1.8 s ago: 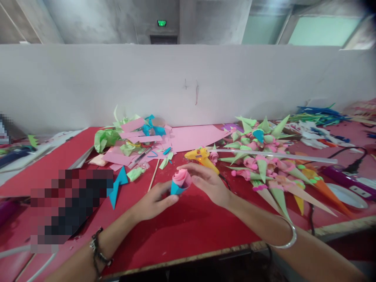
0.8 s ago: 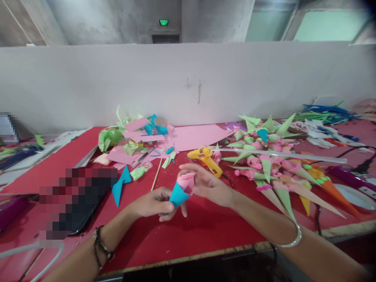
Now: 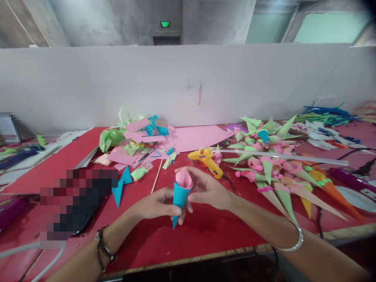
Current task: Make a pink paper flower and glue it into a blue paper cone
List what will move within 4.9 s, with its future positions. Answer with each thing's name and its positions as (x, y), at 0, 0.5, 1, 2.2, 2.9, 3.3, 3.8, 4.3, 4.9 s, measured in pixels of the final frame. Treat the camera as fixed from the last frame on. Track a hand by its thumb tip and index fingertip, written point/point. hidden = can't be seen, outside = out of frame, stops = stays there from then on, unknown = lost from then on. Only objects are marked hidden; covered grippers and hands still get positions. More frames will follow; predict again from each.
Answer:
blue paper cone with pink flower: (182, 193) (188, 183) (187, 188) (183, 183) (183, 182) (179, 181) (171, 183) (172, 168) (169, 171)
left hand: (182, 211)/(190, 213) (188, 196)/(187, 193) (186, 197)/(185, 192) (182, 190)/(181, 180) (185, 191)/(180, 181) (179, 188)/(179, 176) (174, 185)/(178, 180) (169, 177)/(173, 171) (172, 181)/(175, 179)
right hand: (191, 202)/(179, 172) (184, 194)/(189, 174) (183, 204)/(179, 187) (185, 191)/(175, 173) (185, 188)/(174, 171) (181, 186)/(168, 171) (171, 194)/(160, 175) (166, 186)/(162, 160) (162, 187)/(163, 174)

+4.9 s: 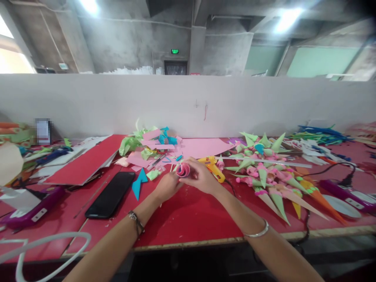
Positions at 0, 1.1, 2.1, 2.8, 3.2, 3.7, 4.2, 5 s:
blue paper cone with pink flower: (182, 170) (180, 161) (185, 174) (184, 175) (187, 171) (189, 170) (187, 174) (184, 188)
left hand: (184, 180)/(185, 179) (190, 159)/(189, 157) (187, 178)/(189, 174) (185, 178)/(189, 176) (191, 175)/(186, 168) (188, 176)/(189, 165) (183, 178)/(187, 175) (162, 165)/(163, 163)
right hand: (180, 179)/(180, 170) (184, 184)/(181, 163) (183, 182)/(177, 165) (182, 181)/(175, 164) (181, 180)/(192, 150) (183, 175)/(180, 162) (181, 180)/(180, 168) (177, 197)/(172, 177)

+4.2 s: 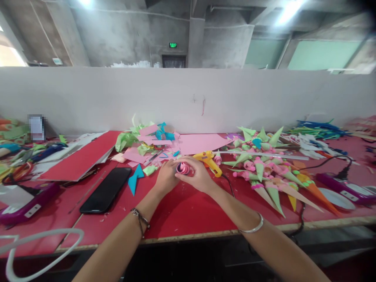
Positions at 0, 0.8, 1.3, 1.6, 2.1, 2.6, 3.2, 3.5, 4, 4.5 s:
blue paper cone with pink flower: (183, 168) (179, 183) (180, 184) (180, 180) (180, 184) stops
light green clay in clear plastic bag: (149, 170) (155, 166) (158, 164) (167, 163) (167, 164) (167, 165) (171, 167) (170, 169) (171, 173) (165, 167)
left hand: (180, 173)/(184, 170) (159, 160)/(160, 159) (160, 168)/(158, 162) (165, 168)/(167, 159) (166, 168)/(168, 160) (171, 168)/(169, 154) (175, 164)/(177, 165) (176, 164)/(176, 166) (176, 163)/(174, 169) (162, 155)/(163, 162)
right hand: (176, 175)/(175, 162) (173, 192)/(168, 173) (175, 190)/(169, 177) (177, 179)/(174, 167) (179, 176)/(172, 164) (177, 175)/(172, 163) (179, 172)/(174, 165) (178, 173)/(174, 170) (175, 174)/(177, 184) (179, 173)/(182, 180)

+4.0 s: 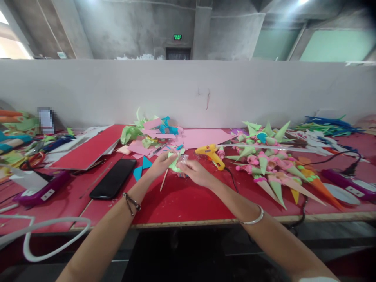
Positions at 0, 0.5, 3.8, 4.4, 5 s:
light green clay in clear plastic bag: (175, 162) (169, 157) (152, 156) stops
left hand: (179, 154)/(177, 160) (165, 147)/(166, 154) (212, 178)/(212, 158) (220, 181)/(214, 150) (208, 174)/(210, 153)

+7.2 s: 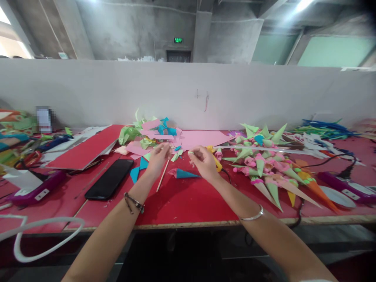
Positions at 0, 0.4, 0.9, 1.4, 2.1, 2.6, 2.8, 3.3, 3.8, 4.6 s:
small light green clay ball: (190, 153) (192, 158) (191, 155) hidden hidden (186, 157) (185, 160) (186, 157) hidden hidden
left hand: (171, 146)/(173, 151) (163, 142)/(162, 155) (171, 149)/(172, 145) (170, 146)/(173, 152) (166, 144)/(170, 154) (169, 149)/(173, 149) (169, 149)/(173, 150) (170, 149)/(174, 150) (171, 150)/(175, 154) (163, 149)/(164, 144)
right hand: (189, 154)/(189, 155) (192, 152)/(191, 158) (191, 152)/(188, 162) (187, 157)/(188, 158) (187, 157)/(188, 160) (187, 156)/(183, 158) (185, 161)/(185, 160) (188, 156)/(184, 156) (188, 157)/(187, 156) (185, 160)/(182, 161)

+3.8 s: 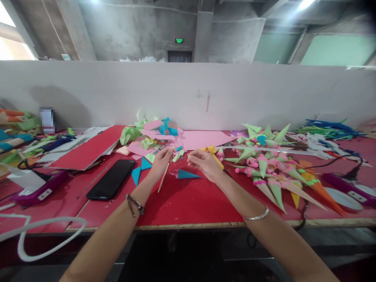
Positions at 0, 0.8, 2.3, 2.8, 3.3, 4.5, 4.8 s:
blue paper cone with pink flower: (184, 174) (184, 174) (184, 160) (172, 156) (184, 162) stops
left hand: (173, 150)/(176, 154) (164, 149)/(166, 144) unknown
right hand: (190, 157)/(189, 156) (187, 161)/(184, 161) (181, 163)/(180, 157) (189, 156)/(185, 153) (193, 153)/(189, 148) (192, 153)/(187, 151) (190, 155)/(187, 152)

